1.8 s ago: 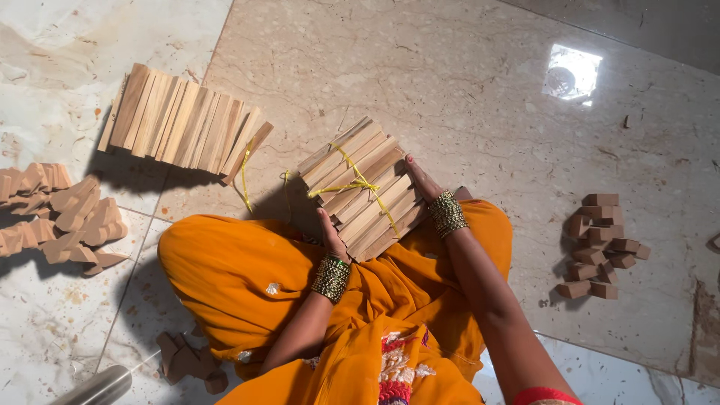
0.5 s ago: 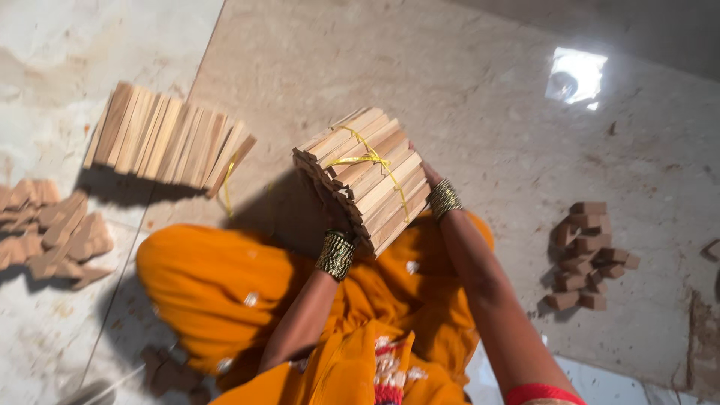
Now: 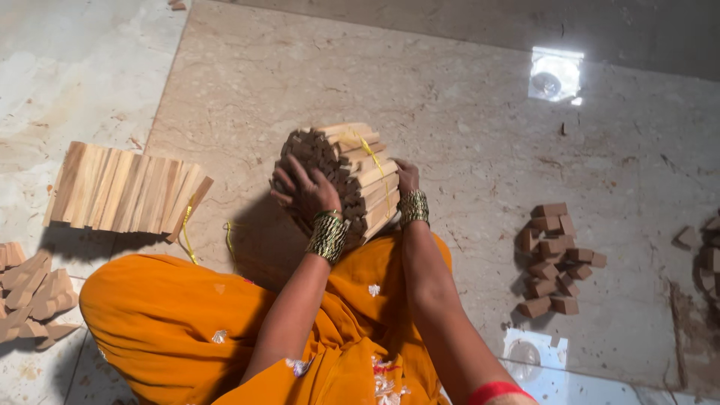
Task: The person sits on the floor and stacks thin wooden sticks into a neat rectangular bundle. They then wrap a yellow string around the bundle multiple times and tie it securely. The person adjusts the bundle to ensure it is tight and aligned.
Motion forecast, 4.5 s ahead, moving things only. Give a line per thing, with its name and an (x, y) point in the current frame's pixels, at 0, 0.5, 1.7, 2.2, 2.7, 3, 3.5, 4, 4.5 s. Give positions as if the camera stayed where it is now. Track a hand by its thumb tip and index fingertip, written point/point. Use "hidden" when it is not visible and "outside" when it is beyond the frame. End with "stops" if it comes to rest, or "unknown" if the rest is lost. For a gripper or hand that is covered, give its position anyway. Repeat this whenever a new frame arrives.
bundle of wooden sticks tied with yellow string: (341, 183) (382, 162) (383, 149) (391, 156) (376, 169) (378, 172) (387, 160) (383, 155) (387, 147)
left hand: (313, 167)/(287, 154) (375, 127)/(344, 108) (331, 117)/(329, 90) (326, 80)/(356, 75) (315, 101)/(358, 104) (345, 93)/(383, 108) (311, 106)/(351, 96) (308, 145)/(302, 113) (271, 196)/(276, 175)
right hand: (384, 148)/(381, 143) (419, 145)/(422, 144) (393, 148)/(413, 120) (465, 166)/(440, 154) (460, 163)/(436, 143) (450, 144)/(425, 138) (460, 138)/(435, 132) (472, 159)/(475, 124) (363, 161)/(381, 124)

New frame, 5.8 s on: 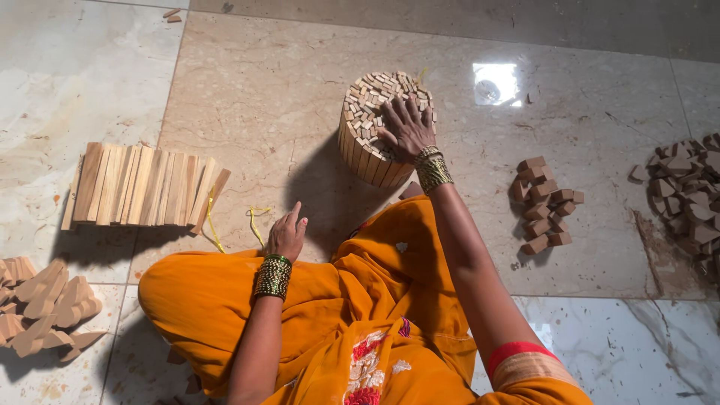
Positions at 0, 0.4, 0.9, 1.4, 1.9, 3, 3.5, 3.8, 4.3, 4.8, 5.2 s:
bundle of wooden sticks tied with yellow string: (386, 127) (386, 128) (389, 136) (379, 141) (380, 141) (377, 137) (380, 134) (382, 130) (381, 129) (381, 129) (383, 135)
left hand: (307, 217)/(299, 197) (322, 178)/(318, 161) (412, 59)/(409, 44) (405, 83)/(395, 87) (419, 89)/(403, 95) (334, 71)/(363, 76) (322, 65)/(332, 55) (328, 64)/(338, 54) (312, 64)/(319, 52) (328, 61)/(350, 58) (388, 84)/(385, 78)
right hand: (373, 129)/(383, 93) (477, 128)/(481, 107) (433, 157)/(442, 146) (425, 165)/(429, 152) (427, 158)/(430, 144) (441, 132)/(423, 120) (444, 124)/(430, 108) (442, 117)/(427, 108) (464, 95)/(448, 75) (457, 107)/(445, 91) (437, 136)/(433, 120)

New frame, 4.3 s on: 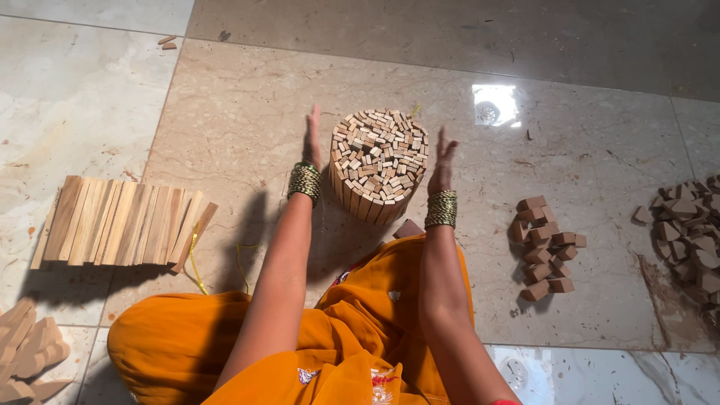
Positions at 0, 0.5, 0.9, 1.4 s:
left hand: (306, 99)/(316, 84) (324, 95)/(347, 91) (386, 118)/(383, 111) (324, 127)/(314, 101)
right hand: (463, 133)/(447, 111) (456, 144)/(443, 125) (434, 171)/(431, 153) (384, 148)/(402, 113)

